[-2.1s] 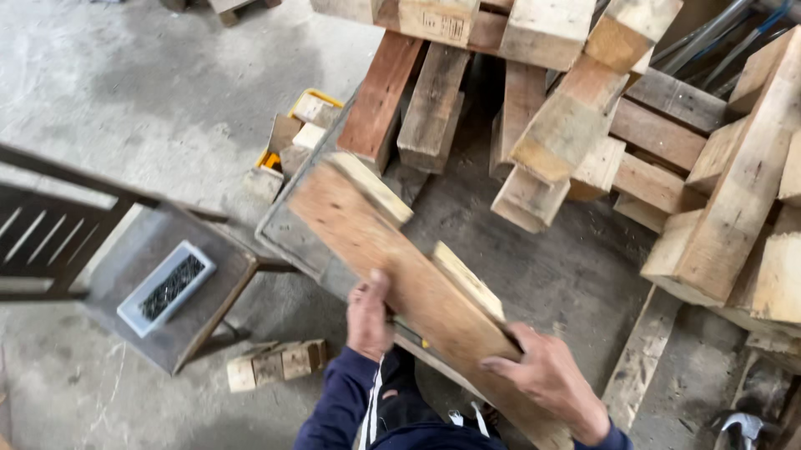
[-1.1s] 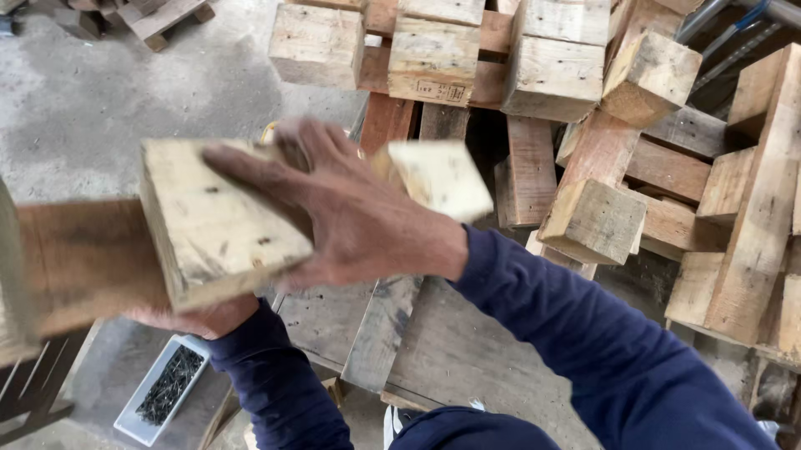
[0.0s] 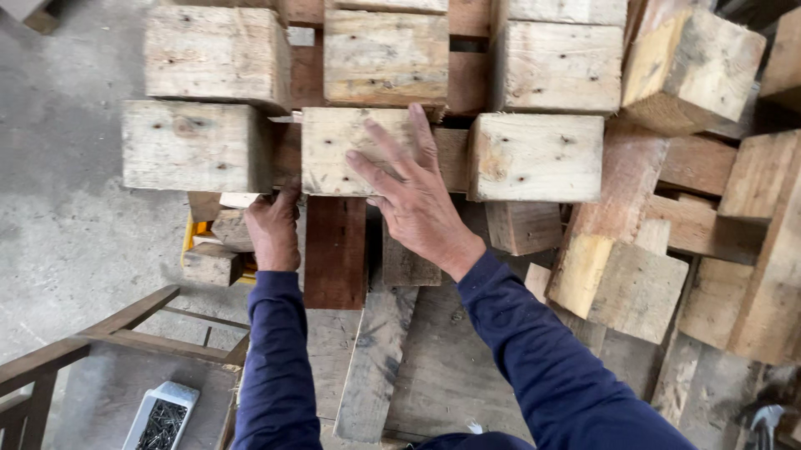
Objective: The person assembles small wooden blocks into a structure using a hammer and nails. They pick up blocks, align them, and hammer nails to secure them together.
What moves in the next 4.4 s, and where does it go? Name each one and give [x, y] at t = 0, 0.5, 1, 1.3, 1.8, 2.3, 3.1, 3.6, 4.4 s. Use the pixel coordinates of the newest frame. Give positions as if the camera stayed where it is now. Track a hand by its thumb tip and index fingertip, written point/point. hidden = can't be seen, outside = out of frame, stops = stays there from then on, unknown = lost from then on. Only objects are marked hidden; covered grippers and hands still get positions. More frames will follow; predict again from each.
plank with three nailed blocks: [363, 153] [345, 148] [347, 142] [341, 130] [352, 134] [383, 141] [353, 133] [365, 128] [358, 135]
reddish plank with nailed blocks: [628, 181] [628, 181] [609, 183] [595, 172] [599, 176] [603, 182] stops
left hand: [293, 179]/[294, 194] [323, 157]/[272, 154] [315, 158]/[309, 147] [311, 152]/[298, 152] [325, 155]/[276, 155] [405, 204]/[363, 91] [314, 176]/[317, 175] [309, 158]/[302, 144] [317, 166]/[300, 147]
right hand: [375, 197]/[344, 156] [412, 268]/[419, 225] [596, 323]/[601, 297] [559, 307]/[553, 288] [594, 302]/[588, 281] [670, 313]/[694, 279] [574, 146]/[589, 101] [574, 144]/[584, 99] [576, 143]/[596, 95]

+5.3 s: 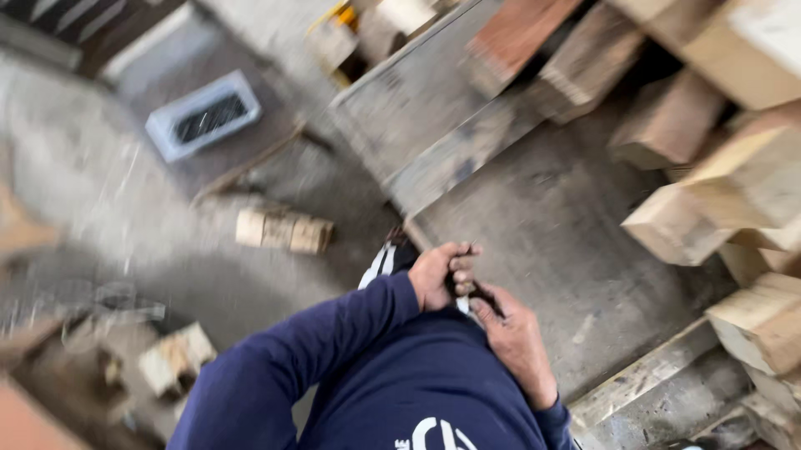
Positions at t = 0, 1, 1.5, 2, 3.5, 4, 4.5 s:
row of three wooden blocks: [284, 230] [284, 230] [284, 230] [305, 198] [588, 163] [629, 232] [629, 232]
handful of dark nails: [458, 278] [244, 295] [124, 66] hidden hidden hidden hidden
left hand: [467, 252]/[477, 256] [233, 264]/[240, 268] [141, 74]/[129, 62] [240, 160]/[244, 163] [559, 132]/[554, 104] [334, 265]/[344, 251] [276, 187]/[267, 182]
right hand: [475, 306]/[476, 290] [285, 296]/[289, 283] [234, 176]/[242, 173] [317, 179]/[325, 177] [609, 226]/[651, 233] [335, 272]/[343, 257] [294, 186]/[301, 179]

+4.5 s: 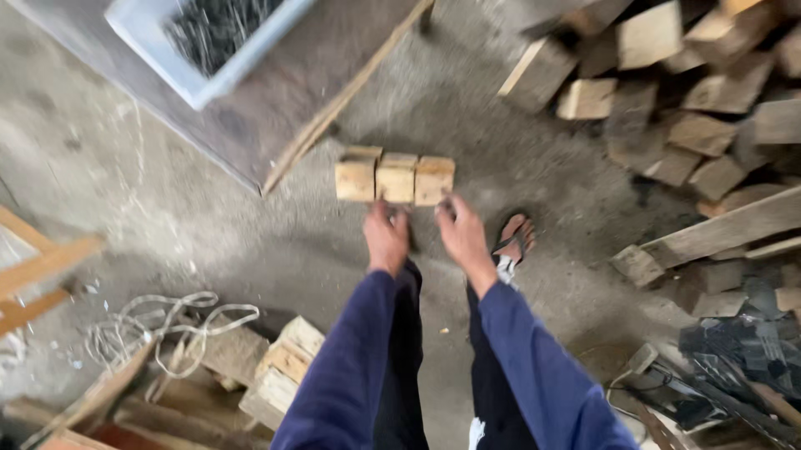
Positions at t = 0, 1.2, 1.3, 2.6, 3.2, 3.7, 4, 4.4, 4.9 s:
row of three wooden blocks: [396, 179] outside outside outside stops
small wooden block: hidden [531, 372] [531, 372] [531, 372] [531, 372] [416, 223] [422, 230] [415, 234] [406, 235]
small wooden block: hidden hidden outside outside outside [460, 236] [462, 233] stops
left hand: [405, 212]/[385, 200] outside outside outside [410, 244]/[394, 204] [408, 251]/[411, 200] [412, 247]/[416, 200] [392, 251]/[404, 204] [404, 250]/[406, 201]
right hand: [442, 213]/[447, 196] outside outside outside [457, 239]/[475, 203] [460, 261]/[465, 213] [465, 257]/[464, 212] [467, 259]/[472, 212] [457, 250]/[460, 208]

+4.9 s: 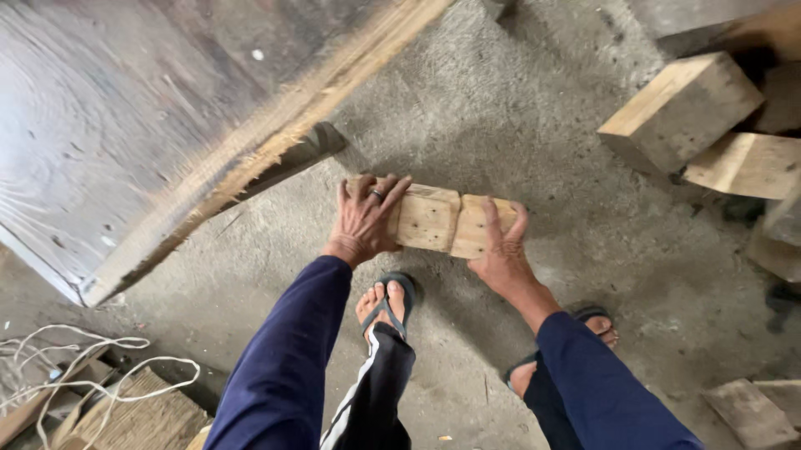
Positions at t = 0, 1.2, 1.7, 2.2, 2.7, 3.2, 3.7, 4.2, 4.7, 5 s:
small wooden block: [372, 210] hidden hidden hidden hidden hidden hidden hidden outside outside
small wooden block: [427, 219] hidden hidden hidden outside outside outside outside outside outside
small wooden block: [486, 228] hidden hidden outside hidden outside outside outside stops

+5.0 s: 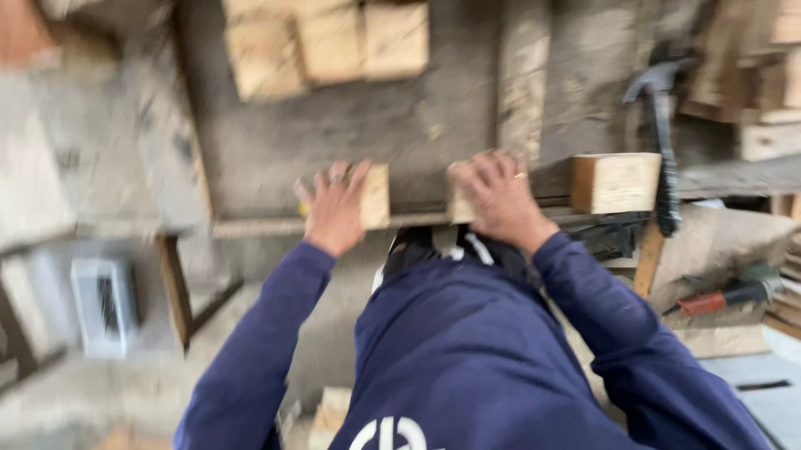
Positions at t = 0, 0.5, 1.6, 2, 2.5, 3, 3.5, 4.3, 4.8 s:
small wooden block: [363, 196] [318, 218] stops
small wooden block: [473, 194] [472, 212] stops
pale cracked plank: hidden outside outside outside outside outside outside outside [770, 75]
left hand: [355, 218]/[363, 161] [557, 261]/[569, 200] outside/[794, 222] outside outside outside/[769, 145] outside/[782, 137] [734, 169]/[699, 144] [577, 250]/[573, 232]
right hand: [469, 224]/[450, 170] [583, 216]/[597, 185] outside outside outside/[781, 186] outside/[780, 183] outside outside [697, 206]/[685, 167]

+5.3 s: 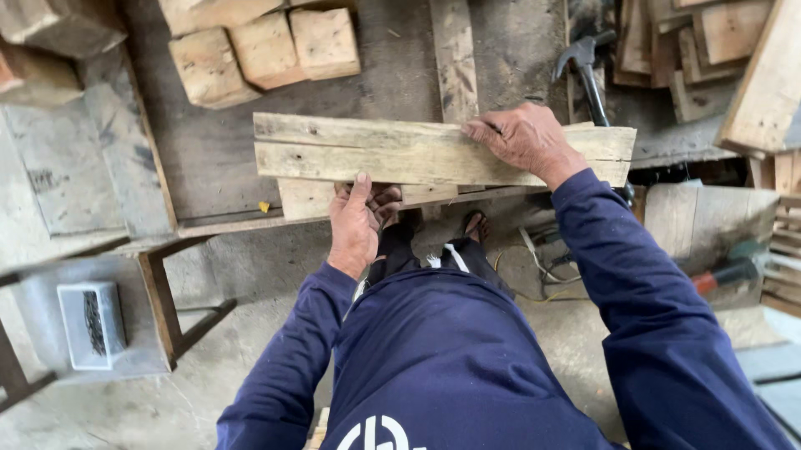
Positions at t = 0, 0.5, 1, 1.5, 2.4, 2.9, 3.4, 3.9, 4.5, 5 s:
small wooden block: [581, 127] [571, 147] [563, 165] [555, 183] [573, 181] [552, 146] hidden hidden hidden hidden
pale cracked plank: [441, 151] [434, 175] [416, 171] [408, 170] [414, 176] [405, 181] [405, 181] [405, 181] hidden hidden
left hand: [361, 178]/[372, 180] [369, 213]/[367, 225] [508, 197]/[517, 140] [542, 189]/[558, 135] [543, 192]/[561, 136] [505, 223]/[497, 201] [370, 285]/[371, 273] outside outside [88, 418]/[98, 412]
right hand: [466, 133]/[475, 130] [464, 162]/[469, 128] [562, 210]/[591, 182] [547, 190]/[574, 156] [549, 191]/[571, 157] [541, 241]/[545, 230] [397, 272]/[392, 266] outside/[53, 447] [25, 446]/[25, 437] [103, 400]/[92, 397]

